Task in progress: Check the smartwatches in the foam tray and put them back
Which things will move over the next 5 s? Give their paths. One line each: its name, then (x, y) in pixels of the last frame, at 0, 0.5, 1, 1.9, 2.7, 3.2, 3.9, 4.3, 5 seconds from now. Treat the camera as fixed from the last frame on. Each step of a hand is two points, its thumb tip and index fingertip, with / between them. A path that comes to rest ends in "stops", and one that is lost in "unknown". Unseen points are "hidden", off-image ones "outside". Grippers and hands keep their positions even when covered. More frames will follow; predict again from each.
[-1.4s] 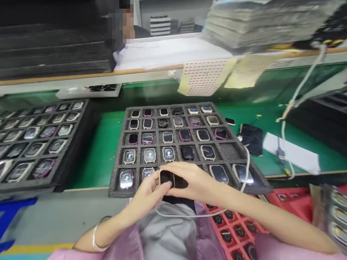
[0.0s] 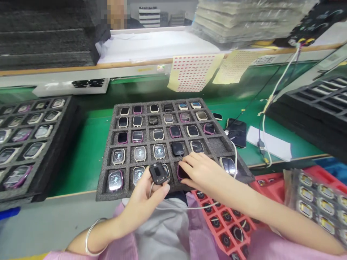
purple smartwatch: (183, 173) (178, 176) (174, 175) (177, 178) (190, 165) (188, 166) stops
silver smartwatch: (207, 166) (207, 166) (207, 166) (207, 166) (209, 168) (209, 169) (197, 176) (194, 177) (198, 181)
black charging dock with white cable: (159, 173) (169, 174) hidden hidden (168, 174) (193, 173) hidden hidden hidden
left hand: (169, 182)/(168, 171) (187, 193)/(183, 170) (180, 178)/(183, 173) (182, 181)/(184, 173) (181, 186)/(178, 171) (204, 186)/(203, 173) (203, 186)/(201, 174) (198, 183)/(197, 181) (201, 185)/(200, 181)
right hand: (183, 178)/(183, 169) (182, 181)/(174, 166) (173, 185)/(169, 168) (175, 190)/(171, 172) (186, 178)/(181, 159) (211, 177)/(205, 163) (194, 183)/(190, 171) (192, 184)/(188, 171) (192, 191)/(189, 174)

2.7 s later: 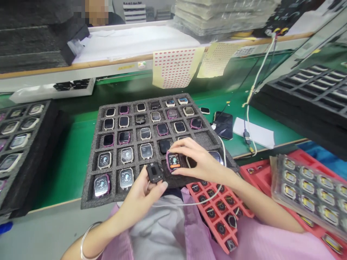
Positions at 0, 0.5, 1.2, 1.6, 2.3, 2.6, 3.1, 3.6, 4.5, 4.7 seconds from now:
silver smartwatch: (195, 162) (195, 164) (179, 172) (177, 174) (178, 177) (179, 178) (182, 179) (197, 159) stops
silver smartwatch: (215, 157) (215, 157) (215, 157) (215, 157) (215, 157) (215, 157) (215, 157) (218, 160) (185, 172) (184, 175)
black charging dock with white cable: (154, 172) (178, 169) hidden hidden hidden hidden hidden (184, 179) hidden hidden
left hand: (166, 183)/(165, 168) (188, 181)/(188, 168) (188, 181)/(187, 169) (183, 178)/(182, 176) (185, 180)/(186, 176) (186, 180)/(187, 176) (191, 187)/(190, 179) (196, 194)/(193, 185) (195, 179)/(192, 172) (195, 181)/(196, 175)
right hand: (172, 174)/(166, 155) (198, 171)/(192, 157) (180, 179)/(175, 167) (177, 180)/(174, 168) (178, 187)/(174, 170) (179, 187)/(175, 171) (185, 189)/(179, 174) (216, 167)/(210, 154) (187, 179)/(183, 165) (185, 184)/(181, 170)

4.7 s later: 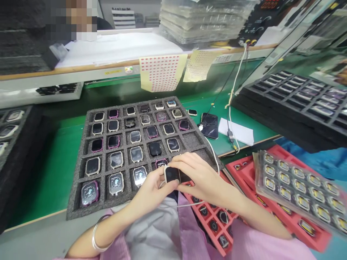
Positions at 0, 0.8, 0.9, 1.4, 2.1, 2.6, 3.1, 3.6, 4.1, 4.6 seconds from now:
purple smartwatch: (89, 194) (89, 194) (89, 194) (89, 194) (89, 194) (89, 194) (89, 194) (89, 194) (97, 171) (95, 166)
silver smartwatch: (116, 183) (116, 183) (116, 183) (116, 183) (116, 183) (116, 183) (116, 183) (116, 183) (114, 167) (119, 160)
silver smartwatch: (172, 175) (172, 177) (172, 178) (173, 178) (199, 147) stops
black charging dock with white cable: hidden hidden hidden hidden (186, 186) (232, 133) (226, 137) (220, 141) (214, 145) (214, 145)
gray foam tray: (144, 143) (144, 143) (144, 143) (144, 143) (144, 143) (144, 143) (142, 139) (143, 132) stops
left hand: (181, 179)/(182, 173) (180, 181)/(181, 177) (180, 181)/(181, 176) (181, 182)/(183, 174) (214, 240)/(194, 173) (97, 198)/(56, 183) (102, 196)/(79, 186) (78, 191)/(65, 174) (100, 172)/(99, 163) (90, 158)/(99, 150)
right hand: (173, 183)/(169, 170) (172, 187)/(168, 171) (172, 186)/(168, 171) (173, 188)/(166, 173) (190, 218)/(178, 177) (232, 126)/(226, 129) (190, 161)/(190, 138) (149, 162)/(140, 153) (112, 169)/(111, 155) (116, 158)/(121, 155)

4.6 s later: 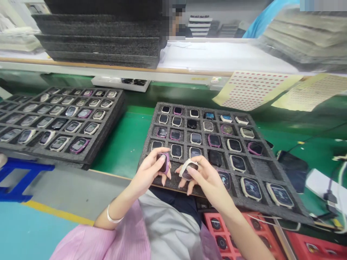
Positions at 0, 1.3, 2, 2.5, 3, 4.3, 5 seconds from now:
purple smartwatch: (163, 162) (167, 170) (168, 171) (167, 170) (167, 171) (173, 168) (168, 171)
silver smartwatch: (188, 169) (196, 171) (196, 173) stops
left hand: (167, 155)/(170, 150) (174, 174)/(175, 163) (174, 176)/(175, 166) (174, 175)/(174, 164) (175, 175)/(174, 164) (173, 168)/(178, 155) (176, 176)/(176, 164)
right hand: (188, 166)/(189, 164) (196, 174)/(193, 159) (196, 175)/(192, 161) (194, 175)/(191, 161) (194, 176)/(189, 162) (199, 170)/(194, 153) (195, 175)/(189, 162)

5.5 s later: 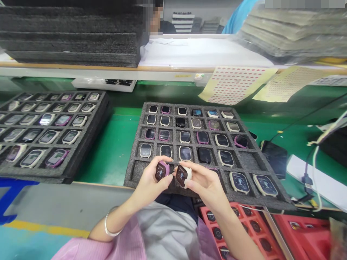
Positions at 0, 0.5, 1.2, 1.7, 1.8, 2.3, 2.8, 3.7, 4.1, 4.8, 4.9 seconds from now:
silver smartwatch: (183, 176) (182, 177) (181, 176) (182, 177) (182, 176) (183, 168) (184, 171) (182, 176) stops
left hand: (172, 176)/(171, 162) (170, 179)/(171, 165) (169, 180)/(169, 167) (168, 180)/(168, 166) (168, 179)/(168, 166) (161, 168)/(167, 155) (162, 171)/(167, 157) (169, 178)/(166, 169) (171, 177)/(169, 166) (169, 180)/(167, 170) (169, 180)/(167, 169)
right hand: (184, 180)/(179, 163) (183, 180)/(177, 164) (182, 180)/(178, 163) (183, 181)/(178, 164) (183, 180)/(178, 164) (189, 165)/(182, 151) (187, 167)/(181, 153) (184, 179)/(181, 166) (184, 178)/(178, 162) stops

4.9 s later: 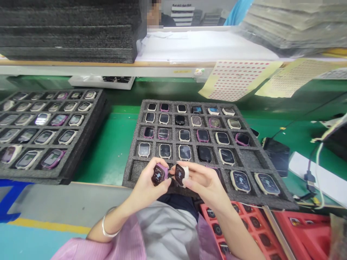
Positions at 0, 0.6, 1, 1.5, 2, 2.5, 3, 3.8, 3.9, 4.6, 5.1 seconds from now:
silver smartwatch: (181, 175) (180, 177) (180, 177) (181, 177) (181, 174) (186, 169) (186, 169) (182, 174) stops
left hand: (168, 179)/(166, 169) (168, 180)/(164, 172) (166, 180)/(164, 172) (167, 180)/(164, 172) (171, 177)/(164, 168) (161, 170)/(167, 157) (167, 174)/(167, 159) (168, 177)/(168, 163) (167, 178)/(169, 164) (166, 180)/(169, 167) (166, 181)/(169, 168)
right hand: (184, 180)/(177, 163) (183, 183)/(178, 166) (182, 183)/(177, 166) (182, 184)/(177, 167) (184, 177)/(177, 161) (189, 167)/(183, 151) (189, 166)/(183, 151) (184, 183)/(179, 165) (184, 184)/(180, 167) stops

